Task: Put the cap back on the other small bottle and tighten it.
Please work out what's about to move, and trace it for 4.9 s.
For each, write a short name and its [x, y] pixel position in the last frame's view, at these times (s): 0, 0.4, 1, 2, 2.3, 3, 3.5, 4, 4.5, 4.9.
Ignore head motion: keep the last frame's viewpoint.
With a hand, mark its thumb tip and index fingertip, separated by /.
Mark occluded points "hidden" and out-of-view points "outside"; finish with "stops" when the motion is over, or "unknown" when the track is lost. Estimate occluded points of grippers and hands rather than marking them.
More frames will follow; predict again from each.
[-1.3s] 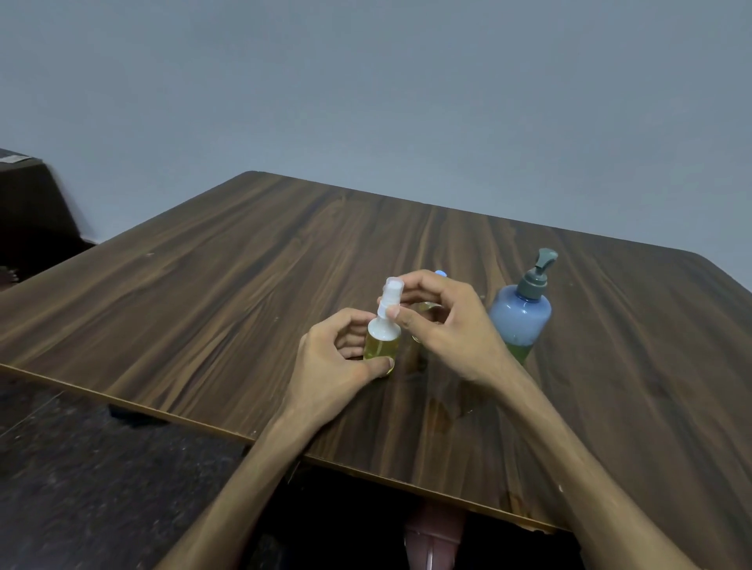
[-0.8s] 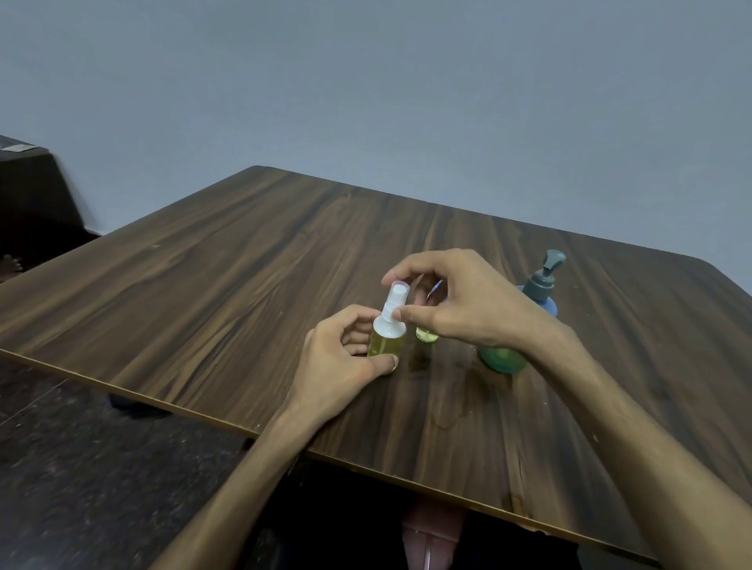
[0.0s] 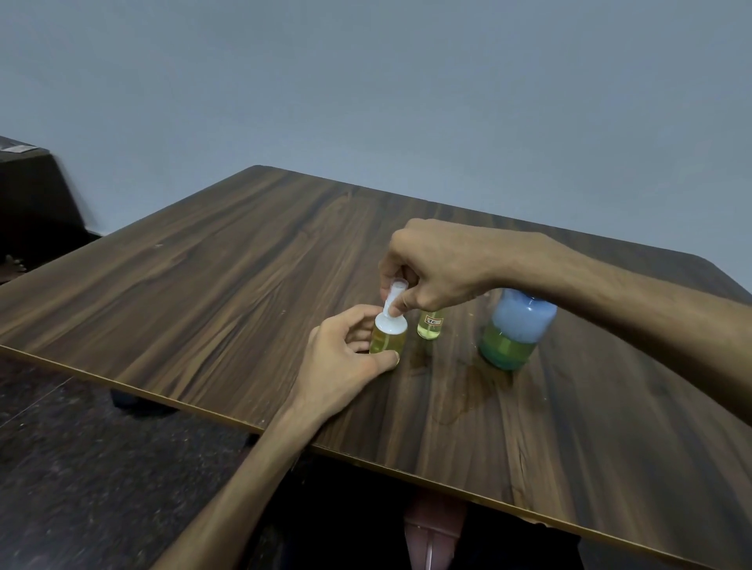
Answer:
white spray cap: [395, 300] [395, 297] [393, 308] [395, 297] [395, 296] [399, 301] [464, 306] [480, 295] [478, 287] [477, 286]
small white-collared bottle of yellow liquid: [388, 341] [389, 341] [388, 341] [388, 342] [387, 341] [391, 345] [455, 343] [471, 333] [470, 324] [468, 323]
small spray bottle with blue cap: [431, 320] [431, 320] [431, 320] [431, 320] [431, 320] [431, 320] [431, 320] [431, 320] [445, 309] [444, 309]
left hand: [392, 358]/[394, 320] [402, 352]/[391, 319] [401, 352]/[391, 318] [400, 353]/[391, 320] [403, 352]/[394, 318] [404, 358]/[405, 324] [464, 360]/[453, 328] [466, 342]/[439, 335] [476, 341]/[456, 312] [470, 341]/[465, 313]
right hand: [385, 310]/[388, 300] [362, 305]/[395, 290] [370, 290]/[427, 290] [377, 298]/[423, 292] [381, 290]/[426, 296] [378, 312]/[412, 316] [546, 332]/[550, 336] [506, 338]/[533, 301] [494, 339]/[524, 301] [499, 339]/[521, 294]

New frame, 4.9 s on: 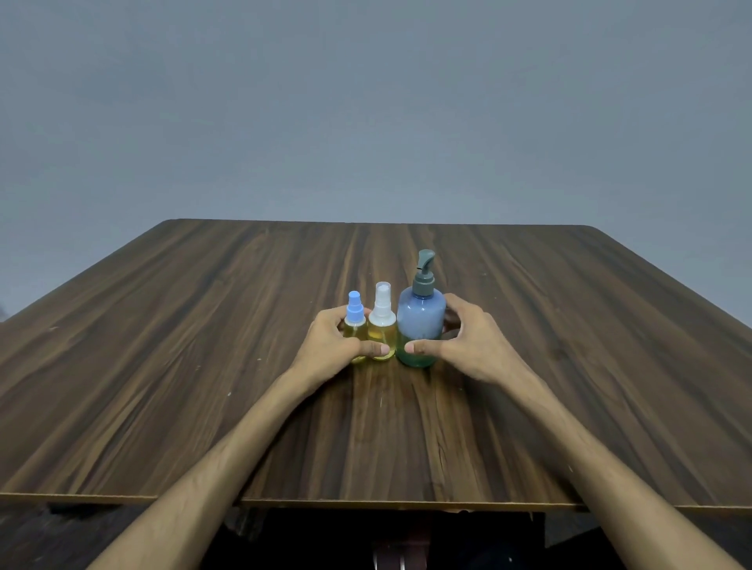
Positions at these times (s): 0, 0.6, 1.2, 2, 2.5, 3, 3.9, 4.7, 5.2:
left hand: [386, 352]/[378, 326] [374, 353]/[371, 310] [380, 352]/[376, 316] [379, 350]/[380, 323] [396, 353]/[385, 326] [373, 358]/[363, 337] [369, 346]/[365, 327] [376, 352]/[369, 322] [375, 351]/[361, 302]
right hand: [408, 344]/[424, 297] [413, 339]/[432, 290] [411, 340]/[429, 295] [414, 339]/[427, 294] [415, 338]/[428, 294] [415, 339]/[428, 294] [418, 339]/[424, 294] [406, 337]/[421, 292] [420, 325]/[437, 280]

